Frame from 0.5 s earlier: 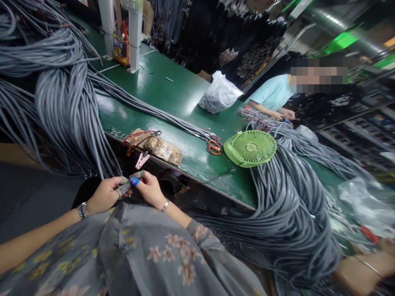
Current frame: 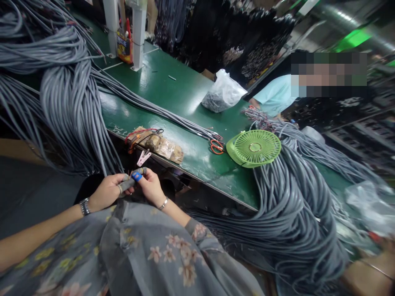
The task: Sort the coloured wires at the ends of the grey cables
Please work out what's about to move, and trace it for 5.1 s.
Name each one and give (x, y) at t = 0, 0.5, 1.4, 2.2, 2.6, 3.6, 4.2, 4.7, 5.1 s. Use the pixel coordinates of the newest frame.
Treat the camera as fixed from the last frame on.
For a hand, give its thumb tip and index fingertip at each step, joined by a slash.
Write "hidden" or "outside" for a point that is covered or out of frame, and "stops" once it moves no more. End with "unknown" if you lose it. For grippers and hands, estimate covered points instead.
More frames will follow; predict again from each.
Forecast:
left hand: (135, 185)/(132, 191) (133, 181)/(130, 189) (134, 188)/(130, 196) (132, 186)/(129, 192) (136, 181)/(130, 186) (139, 180)/(133, 185) (141, 176)/(136, 182) (140, 179)/(135, 185) (137, 177)/(134, 182)
right hand: (130, 174)/(134, 176) (130, 177)/(136, 178) (127, 179)/(130, 178) (132, 175)/(134, 177) (147, 152)/(137, 164) (152, 147)/(137, 156) (145, 147)/(139, 157) (150, 147)/(139, 157) (144, 148)/(138, 157)

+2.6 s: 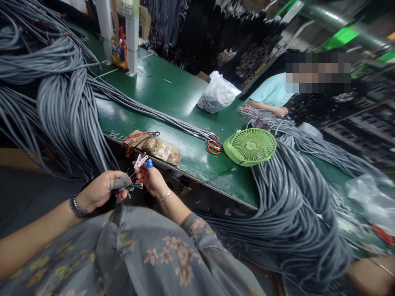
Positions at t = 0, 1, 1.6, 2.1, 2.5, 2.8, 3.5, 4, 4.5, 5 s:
left hand: (134, 185)/(128, 190) (137, 183)/(132, 189) (139, 180)/(134, 185) (138, 183)/(133, 189) (135, 181)/(132, 186) (135, 181)/(133, 187) (133, 178)/(130, 186) (134, 177)/(132, 186) (135, 179)/(133, 187) (132, 188)/(131, 193)
right hand: (145, 155)/(135, 167) (150, 150)/(135, 159) (142, 151)/(137, 160) (147, 150)/(136, 160) (142, 151)/(135, 160) (143, 150)/(136, 159) (141, 151)/(137, 160) (145, 151)/(141, 163) (144, 149)/(136, 159) (130, 177)/(133, 178)

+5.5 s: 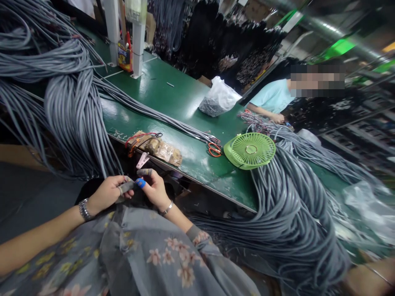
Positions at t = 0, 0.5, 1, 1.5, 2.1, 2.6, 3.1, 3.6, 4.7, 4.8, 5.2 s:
left hand: (134, 187)/(132, 191) (132, 193)/(130, 196) (128, 183)/(127, 188) (132, 188)/(130, 191) (130, 189)/(129, 193) (130, 185)/(129, 191) (132, 188)/(130, 193) (131, 188)/(127, 194) (135, 183)/(130, 185) (137, 181)/(132, 183) (138, 178)/(134, 180)
right hand: (135, 180)/(137, 177) (129, 180)/(135, 182) (129, 177)/(134, 180) (127, 179)/(129, 177) (124, 182)/(130, 180) (128, 176)/(131, 178) (127, 179)/(132, 181) (127, 177)/(132, 181) (143, 158)/(138, 166) (142, 158)/(141, 166) (145, 149)/(138, 161)

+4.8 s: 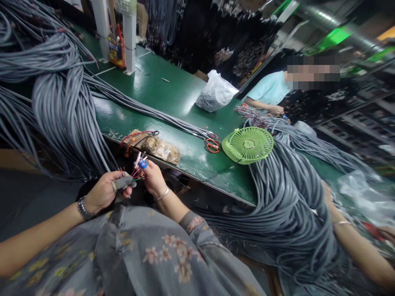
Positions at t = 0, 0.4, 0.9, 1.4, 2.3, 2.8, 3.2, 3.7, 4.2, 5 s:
right hand: (138, 158)/(138, 166) (142, 148)/(135, 160) (149, 149)/(136, 161) (143, 150)/(136, 160) (145, 148)/(135, 160) (144, 150)/(135, 158) (140, 155)/(132, 166) (143, 149)/(137, 161) (146, 148)/(136, 158) (142, 149)/(135, 159)

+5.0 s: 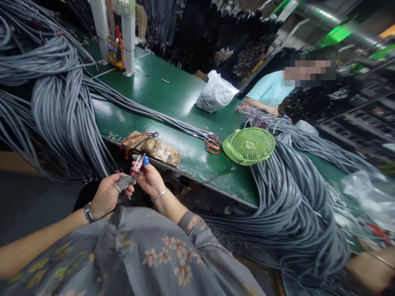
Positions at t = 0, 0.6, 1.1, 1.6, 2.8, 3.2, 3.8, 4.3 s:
left hand: (133, 180)/(131, 183) (131, 182)/(127, 184) (132, 178)/(129, 181) (134, 182)/(131, 184) (133, 186)/(129, 191) (130, 183)/(127, 188) (135, 181)/(133, 185) (132, 182)/(129, 189)
right hand: (141, 152)/(135, 161) (141, 153)/(134, 163) (140, 153)/(136, 161) (140, 152)/(136, 161) (124, 178)/(131, 180) (130, 176)/(133, 179) (133, 166)/(132, 169) (127, 175)/(135, 170)

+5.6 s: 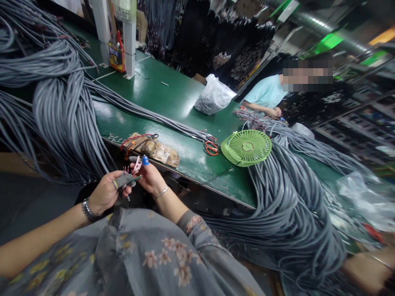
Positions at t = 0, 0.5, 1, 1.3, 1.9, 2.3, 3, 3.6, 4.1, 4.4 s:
grey cable with coloured wire ends: (131, 176) (133, 177) (130, 183) (129, 186) (129, 178) (134, 176) (128, 181) (126, 180) (128, 173) (130, 172)
left hand: (134, 179)/(131, 181) (135, 179)/(132, 183) (135, 189)/(131, 194) (137, 195)/(131, 200) (133, 181)/(130, 185) (138, 178)/(135, 182) (132, 186)/(129, 189) (129, 185)/(126, 189) (132, 177)/(127, 180) (134, 176)/(129, 179)
right hand: (140, 151)/(132, 161) (143, 149)/(134, 163) (132, 184)/(134, 182) (128, 185)/(133, 184) (143, 156)/(136, 168) (142, 151)/(135, 161) (131, 186)/(135, 184) (127, 182)/(134, 183) (140, 157)/(137, 167) (143, 154)/(137, 165)

